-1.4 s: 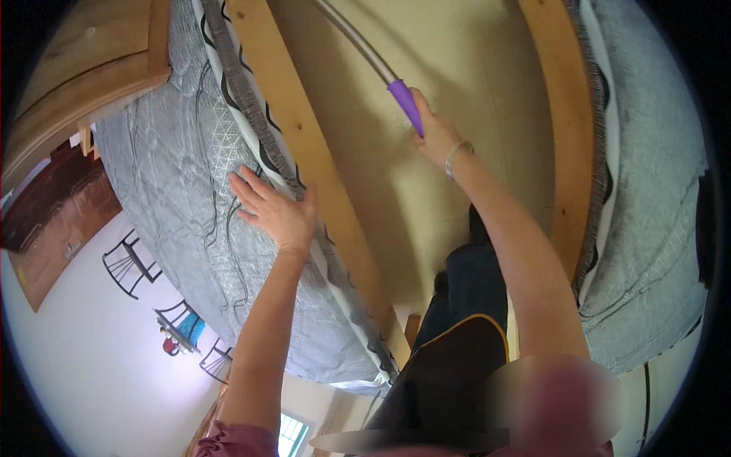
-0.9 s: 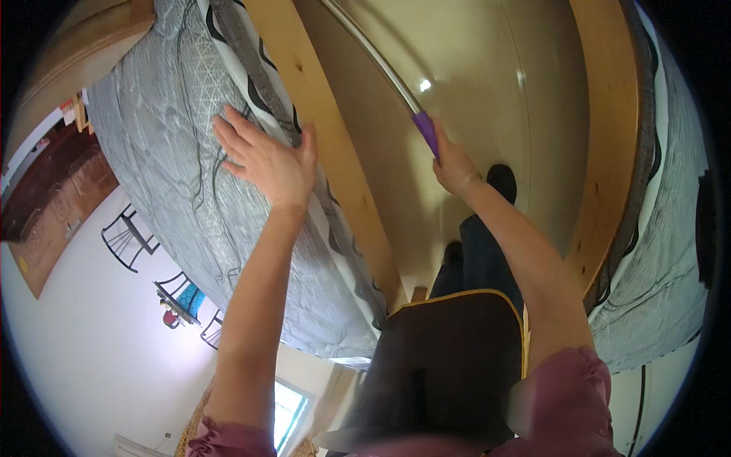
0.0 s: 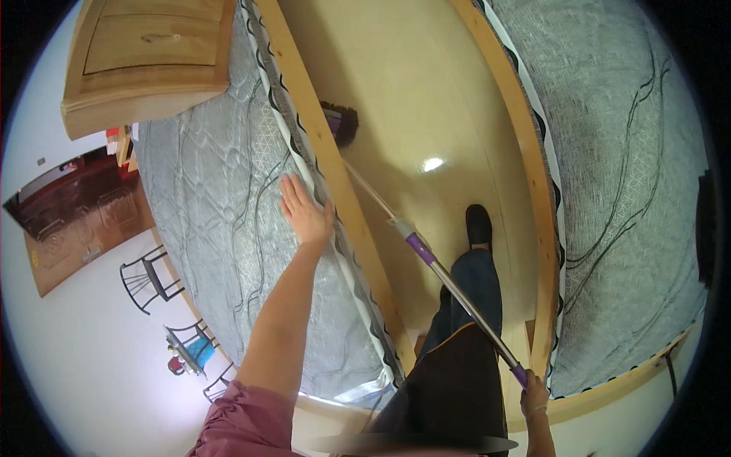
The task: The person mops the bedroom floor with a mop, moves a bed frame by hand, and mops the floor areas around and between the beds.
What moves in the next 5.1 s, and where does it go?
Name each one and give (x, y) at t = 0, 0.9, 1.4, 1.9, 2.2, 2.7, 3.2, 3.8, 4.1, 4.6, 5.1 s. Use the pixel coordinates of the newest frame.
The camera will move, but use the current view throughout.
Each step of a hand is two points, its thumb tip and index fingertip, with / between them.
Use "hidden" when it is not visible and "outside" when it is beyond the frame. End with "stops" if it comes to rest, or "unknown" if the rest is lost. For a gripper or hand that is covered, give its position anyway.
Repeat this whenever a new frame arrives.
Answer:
purple flat mop with metal handle: (423, 250) (450, 165) (444, 372) outside outside outside outside outside outside outside outside
left hand: (328, 203)/(293, 178) (516, 180)/(502, 181) (516, 346)/(506, 349) (481, 403)/(475, 389) (482, 406)/(473, 397) (444, 410)/(441, 415) (381, 434)/(382, 437) (364, 441)/(364, 442) (396, 451)/(396, 448) outside outside

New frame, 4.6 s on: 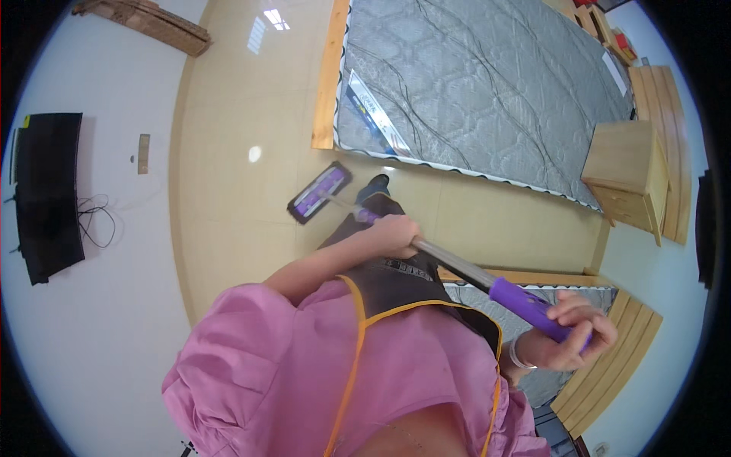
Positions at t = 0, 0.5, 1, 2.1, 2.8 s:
purple flat mop with metal handle: (388, 230) (410, 218) (366, 226) (293, 133) (321, 34)
left hand: (409, 251)/(408, 246) (440, 223)/(441, 221) (415, 234)/(418, 230) (329, 149)/(317, 145) (352, 45)/(341, 52)
right hand: (584, 316)/(594, 313) (528, 366)/(536, 370) (550, 305)/(559, 305) (312, 208)/(305, 204) outside

